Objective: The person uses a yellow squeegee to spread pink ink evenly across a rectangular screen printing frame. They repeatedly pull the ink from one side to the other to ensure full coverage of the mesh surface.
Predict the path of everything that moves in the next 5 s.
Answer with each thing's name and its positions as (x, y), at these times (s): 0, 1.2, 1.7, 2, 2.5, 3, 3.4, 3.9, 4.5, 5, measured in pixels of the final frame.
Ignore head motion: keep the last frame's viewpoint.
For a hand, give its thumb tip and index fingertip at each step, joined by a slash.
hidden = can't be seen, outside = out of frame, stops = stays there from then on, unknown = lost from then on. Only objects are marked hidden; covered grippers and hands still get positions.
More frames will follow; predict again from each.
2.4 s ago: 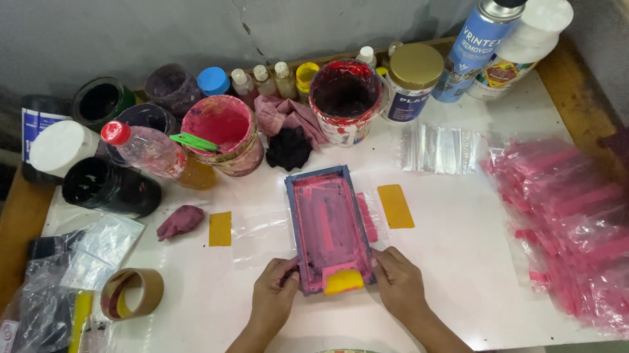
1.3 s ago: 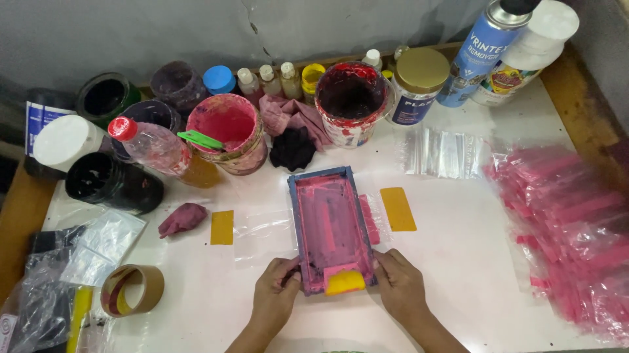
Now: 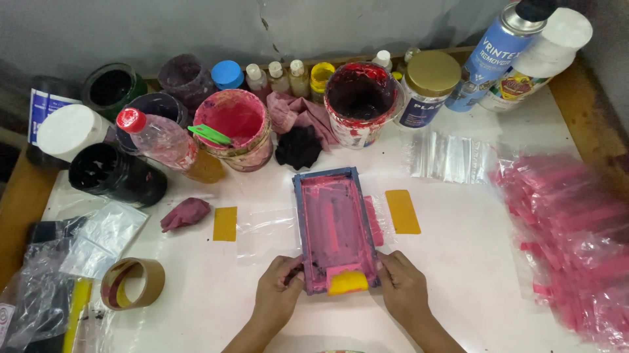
yellow squeegee with pink-coated blade: (347, 280) (347, 280) (347, 280) (347, 280) (347, 280) (347, 280) (347, 280) (345, 279) (356, 248) (394, 285)
left hand: (301, 274)/(306, 256) (300, 275)/(307, 256) (302, 275)/(310, 258) (301, 275)/(309, 258) (302, 276)/(309, 259) (301, 275)/(310, 257) (300, 272)/(308, 256) (307, 264)/(311, 245) (308, 263)/(314, 250) (318, 263)/(318, 246)
right hand: (381, 264)/(373, 253) (382, 264)/(373, 254) (383, 265)/(375, 254) (383, 265)/(376, 254) (384, 265)/(376, 255) (385, 265)/(376, 254) (393, 261)/(387, 247) (353, 292)/(349, 279) (365, 251)/(366, 243) (405, 281)/(410, 278)

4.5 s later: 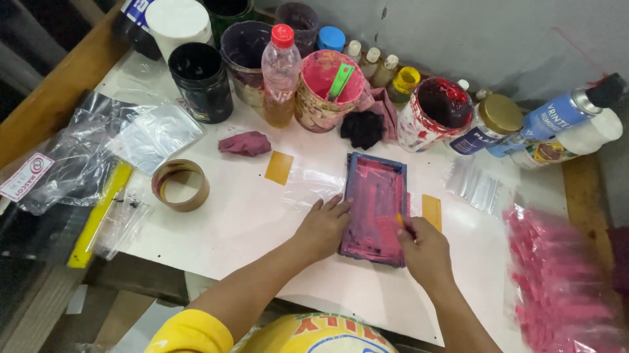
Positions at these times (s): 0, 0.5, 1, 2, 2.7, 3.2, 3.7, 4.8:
yellow squeegee with pink-coated blade: (394, 226) (406, 270) (407, 263) (409, 269) (404, 278) (380, 276) (420, 247) (400, 282)
right hand: (400, 231)/(400, 226) (416, 270)/(419, 270) (418, 262)/(414, 260) (418, 268)/(416, 268) (413, 278)/(410, 278) (387, 274)/(387, 276) (431, 248)/(430, 246) (409, 281)/(409, 283)

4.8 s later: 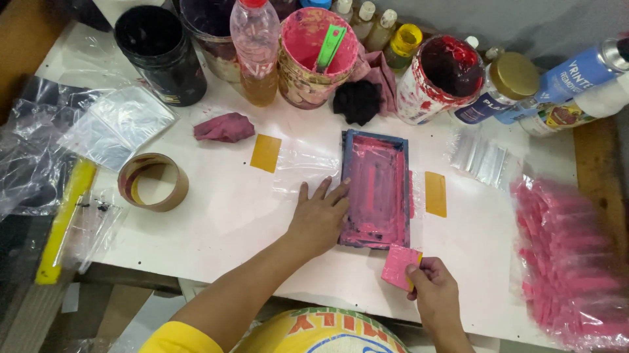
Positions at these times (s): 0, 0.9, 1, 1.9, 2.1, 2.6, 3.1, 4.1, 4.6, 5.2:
yellow squeegee with pink-coated blade: (402, 268) (406, 265) (409, 265) (418, 242) (423, 207) (374, 147) (370, 145) (364, 198) (364, 238) (362, 236)
right hand: (411, 266)/(410, 268) (414, 264)/(412, 262) (418, 265)/(417, 263) (427, 245)/(430, 239) (433, 211)/(437, 206) (386, 147)/(383, 145) (383, 145)/(379, 148) (375, 203)/(367, 201) (375, 236)/(365, 236) (367, 236)/(368, 239)

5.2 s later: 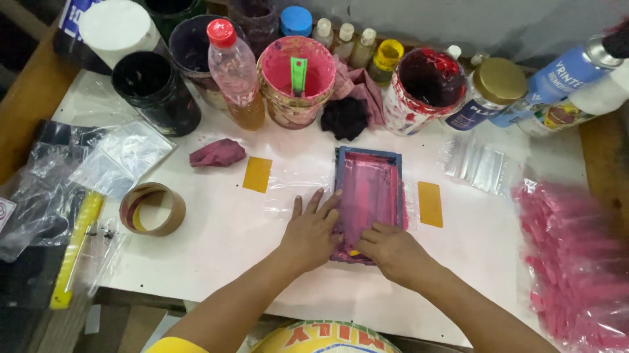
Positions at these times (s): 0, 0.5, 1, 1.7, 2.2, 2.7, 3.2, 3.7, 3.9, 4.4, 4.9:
yellow squeegee with pink-coated blade: (358, 251) (350, 253) (347, 252) (345, 253) (345, 253) (357, 252) (358, 253) (358, 252) (359, 253) (376, 181) (370, 161)
left hand: (342, 235)/(336, 218) (337, 235)/(340, 211) (334, 234)/(336, 202) (345, 227)/(344, 209) (341, 238)/(336, 203) (343, 252)/(343, 206) (342, 270)/(345, 208) stops
right hand: (362, 250)/(364, 253) (366, 250)/(353, 252) (361, 249)/(354, 253) (358, 250)/(351, 252) (365, 251)/(351, 253) (361, 250)/(364, 256) (363, 250)/(369, 258) (366, 249)/(368, 257) (370, 248)/(369, 256) (387, 183)/(382, 178) (382, 158)/(373, 161)

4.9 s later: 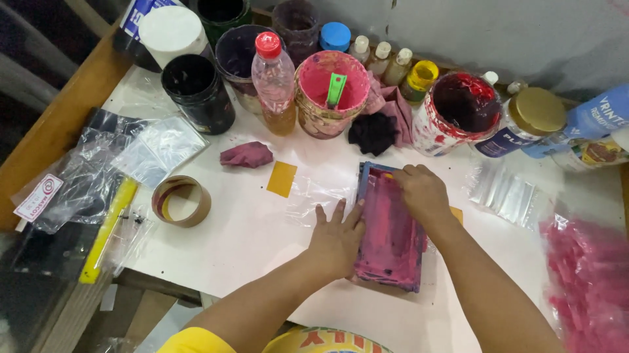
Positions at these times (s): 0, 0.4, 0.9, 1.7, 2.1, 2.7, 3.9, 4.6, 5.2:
yellow squeegee with pink-coated blade: (392, 178) (382, 246) (383, 182) (394, 187) (379, 184) (367, 270) (396, 187) (392, 181) (385, 199)
left hand: (353, 281)/(362, 221) (353, 281)/(364, 218) (361, 285)/(363, 218) (355, 285)/(361, 223) (358, 286)/(362, 207) (356, 286)/(362, 210) (352, 285)/(362, 225) stops
right hand: (405, 177)/(395, 178) (393, 260)/(382, 248) (394, 189)/(385, 180) (400, 193)/(399, 188) (386, 185)/(381, 184) (364, 277)/(368, 273) (403, 191)/(407, 193) (403, 181)/(399, 180) (396, 201)/(390, 200)

